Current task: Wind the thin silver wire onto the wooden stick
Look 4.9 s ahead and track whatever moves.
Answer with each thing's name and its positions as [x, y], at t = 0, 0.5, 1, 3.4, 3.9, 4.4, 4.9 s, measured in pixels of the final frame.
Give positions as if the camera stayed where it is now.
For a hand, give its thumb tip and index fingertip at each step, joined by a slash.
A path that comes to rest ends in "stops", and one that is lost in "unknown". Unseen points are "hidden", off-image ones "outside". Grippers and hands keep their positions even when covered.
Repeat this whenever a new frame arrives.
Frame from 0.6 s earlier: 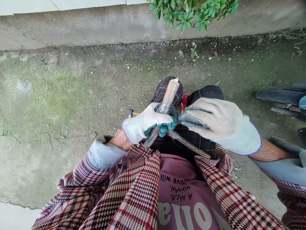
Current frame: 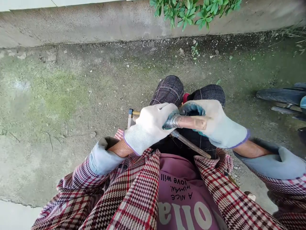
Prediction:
thick wooden stick with wire coil: [172, 121] [164, 111] [162, 111] hidden [162, 117] [157, 110] [157, 118]
thin silver wire: [179, 118] [175, 114] [172, 114] [171, 114] [174, 119] [171, 113] [174, 116]
left hand: [174, 123]/[175, 118] [172, 115]/[168, 113] [168, 115]/[165, 115] unknown
right hand: [178, 119]/[185, 122] [176, 116]/[175, 116] [175, 115]/[173, 115] [180, 121]/[175, 118] [177, 115]/[180, 121] [176, 119]/[174, 118] [176, 125]/[176, 120]

